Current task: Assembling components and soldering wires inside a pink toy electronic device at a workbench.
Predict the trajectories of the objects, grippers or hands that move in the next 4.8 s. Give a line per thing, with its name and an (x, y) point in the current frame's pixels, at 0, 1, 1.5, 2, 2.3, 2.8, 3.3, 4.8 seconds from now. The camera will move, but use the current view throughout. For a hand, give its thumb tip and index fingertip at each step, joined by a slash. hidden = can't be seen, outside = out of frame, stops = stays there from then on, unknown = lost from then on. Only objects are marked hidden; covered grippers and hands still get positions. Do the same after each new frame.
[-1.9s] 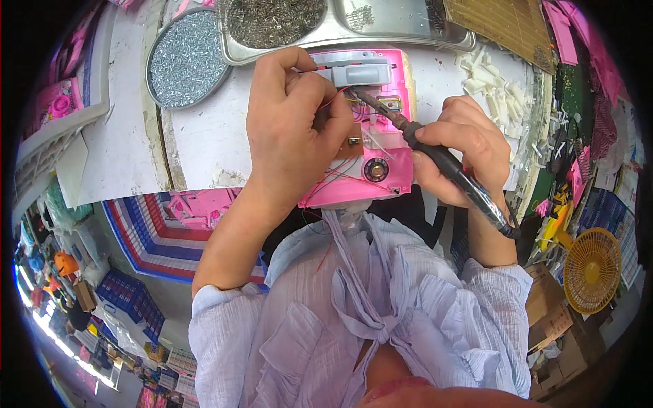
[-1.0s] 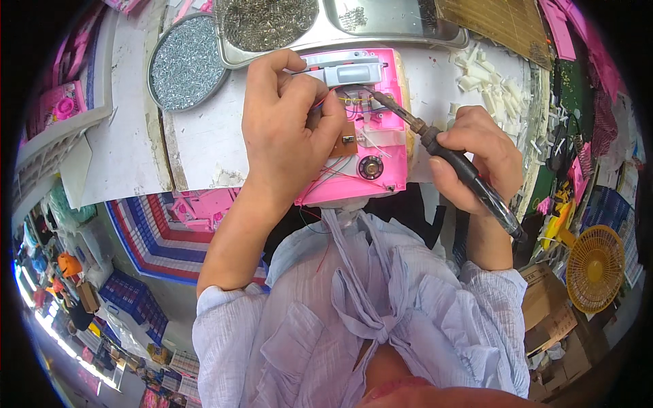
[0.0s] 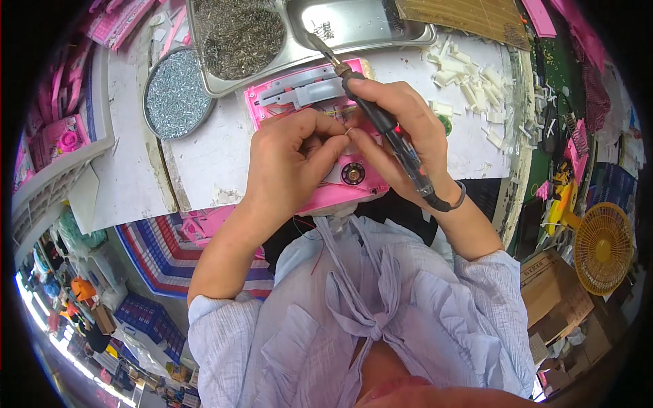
black soldering iron: (380, 118) (436, 200) (432, 201) (448, 200) (450, 200) (442, 205) (438, 201) (589, 233)
left hand: (342, 141)/(335, 134) (340, 164)/(345, 154) (344, 164)/(343, 155) (338, 164)/(345, 153) (341, 167)/(350, 157) (337, 171)/(350, 158) (336, 174)/(350, 159) (302, 174)/(319, 160)
right hand: (359, 129)/(351, 86) (421, 202)/(416, 186) (412, 204)/(413, 186) (433, 201)/(434, 186) (436, 202)/(440, 183) (424, 205)/(423, 191) (420, 201)/(417, 188) (592, 222)/(593, 224)

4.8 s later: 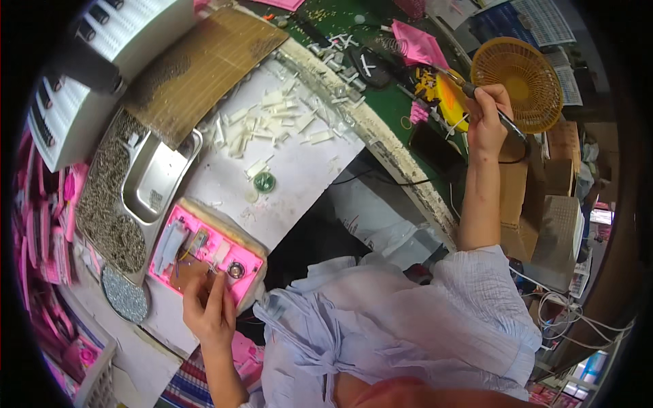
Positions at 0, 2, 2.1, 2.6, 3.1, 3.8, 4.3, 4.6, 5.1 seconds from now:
pink plastic back cover: hidden (266, 5) (266, 5) (266, 5) (266, 5) (266, 5) (266, 5) (266, 5) outside
left hand: (221, 289)/(219, 274) (205, 252)/(195, 242) (205, 252)/(195, 242) (204, 243)/(198, 238) (203, 241)/(198, 236) (202, 238)/(198, 228) (194, 243)/(188, 237) (200, 247)/(194, 236) (203, 246)/(201, 232)
right hand: (474, 89)/(477, 88) (209, 229)/(213, 219) (209, 229)/(214, 219) (216, 224)/(219, 212) (214, 215)/(224, 212) (217, 218)/(228, 208) (210, 224)/(215, 213) (202, 222)/(212, 214) (289, 3)/outside

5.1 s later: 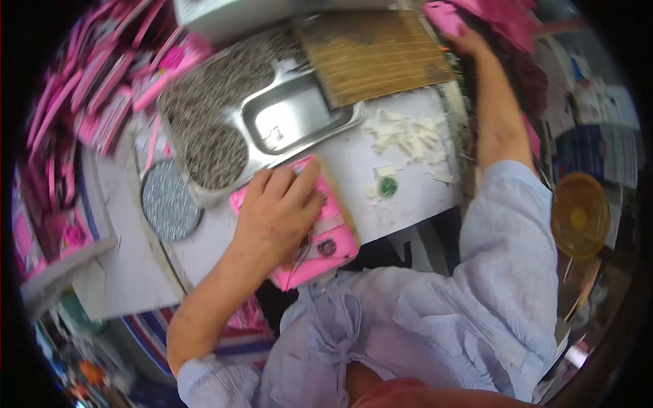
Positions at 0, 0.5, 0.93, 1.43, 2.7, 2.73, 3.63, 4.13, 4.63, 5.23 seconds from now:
pink plastic back cover: (444, 18) (502, 34) (243, 226) (292, 232) (283, 237) (285, 238) (285, 232) stops
left hand: (296, 212)/(301, 197) (279, 207)/(272, 166) (201, 206)/(211, 165) (280, 245)/(234, 207) (278, 264)/(236, 229) (278, 265)/(236, 228) (161, 222)/(157, 220) (173, 229)/(173, 228) (239, 216)/(234, 220) (237, 214)/(234, 219)
right hand: (422, 31)/(435, 21) (510, 46)/(514, 41) (339, 164)/(327, 97) (342, 230)/(333, 193) (336, 234)/(310, 211) (337, 236)/(311, 212) (189, 210)/(187, 198) (150, 193)/(155, 184) (300, 158)/(296, 151) (205, 180)/(215, 167)

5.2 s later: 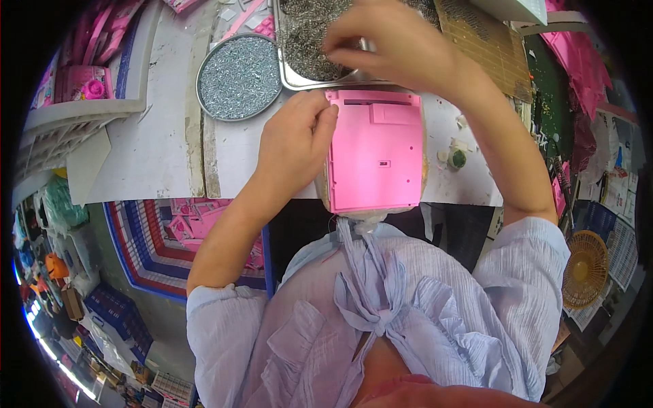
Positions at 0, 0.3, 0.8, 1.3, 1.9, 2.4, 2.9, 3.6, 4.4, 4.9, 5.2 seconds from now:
grey electric screwdriver: hidden hidden hidden hidden hidden hidden hidden (571, 224) (552, 205) (531, 246) (512, 271)
left hand: (333, 112)/(324, 116) (338, 116)/(328, 118) (251, 90)/(241, 89) (229, 85)/(223, 86) (402, 191)/(405, 181) (367, 173)/(372, 162) (225, 77)/(219, 73) (391, 192)/(398, 184) (236, 71)/(230, 68) (337, 141)/(331, 136) (374, 175)/(367, 173)
right hand: (341, 57)/(348, 55) (251, 67)/(250, 60) (334, 46)/(335, 40) (409, 150)/(414, 142) (434, 159)/(442, 145) (468, 129)/(474, 120) outside (562, 249)/(556, 206) (542, 223)/(532, 181) (477, 248)/(489, 224) (446, 253)/(459, 239)

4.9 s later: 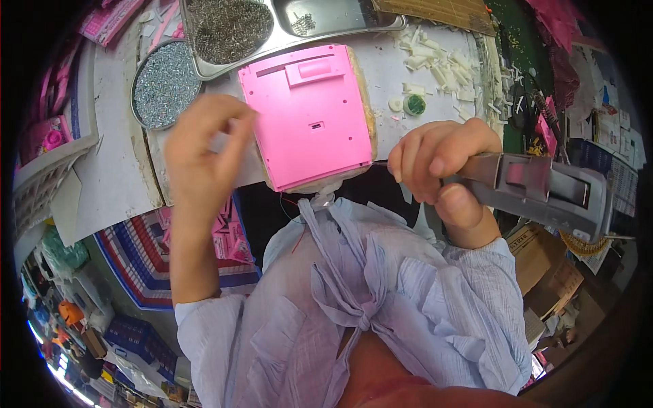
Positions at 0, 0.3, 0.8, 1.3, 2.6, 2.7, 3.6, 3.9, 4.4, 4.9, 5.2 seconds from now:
grey electric screwdriver: (510, 186) (491, 223) (468, 217) (477, 125) (446, 77) (445, 87) (359, 76) outside outside outside (190, 91)
left hand: (254, 120)/(247, 116) (310, 143)/(298, 143) (310, 146)/(301, 146) (310, 147)/(301, 148) (308, 141)/(297, 143) (309, 142)/(298, 144) (291, 151)/(284, 143) (263, 140)/(253, 142) (293, 151)/(283, 157) (293, 149)/(279, 150) (279, 149)/(265, 141)
right hand: (434, 201)/(441, 165) (393, 214)/(409, 193) (359, 196)/(379, 176) (347, 128)/(378, 117) (359, 135)/(348, 102) (342, 135)/(344, 106) (328, 213)/(303, 126) outside (187, 54)/(210, 38) (181, 108)/(191, 81) (207, 190)/(202, 123)

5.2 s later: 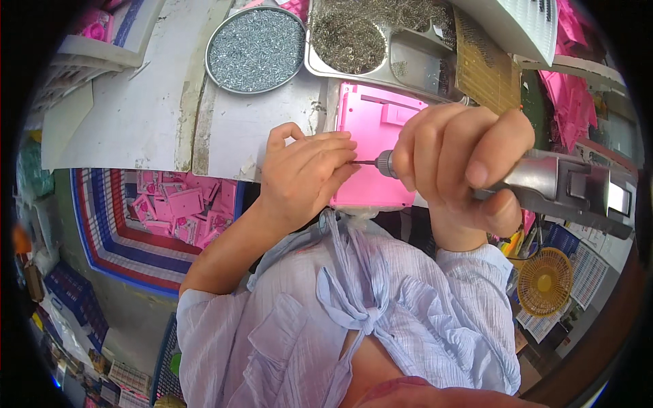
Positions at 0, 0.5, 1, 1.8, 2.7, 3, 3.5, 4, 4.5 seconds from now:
grey electric screwdriver: (525, 184) (516, 188) (452, 231) (475, 261) (540, 183) (537, 171) (548, 184) (539, 166) (520, 223)
left hand: (351, 167)/(349, 156) (260, 56)/(252, 46) (296, 120)/(280, 122) (334, 202)/(353, 179) (368, 173)/(391, 151) (366, 174)/(391, 150) (367, 171)/(391, 149) stops
right hand: (512, 224)/(480, 173) (469, 205)/(450, 166) (343, 207)/(360, 200) (397, 273)/(398, 234) (505, 162)/(502, 148) (498, 150)/(483, 165) (511, 161)/(499, 143) (490, 141)/(486, 137) (477, 207)/(470, 190)

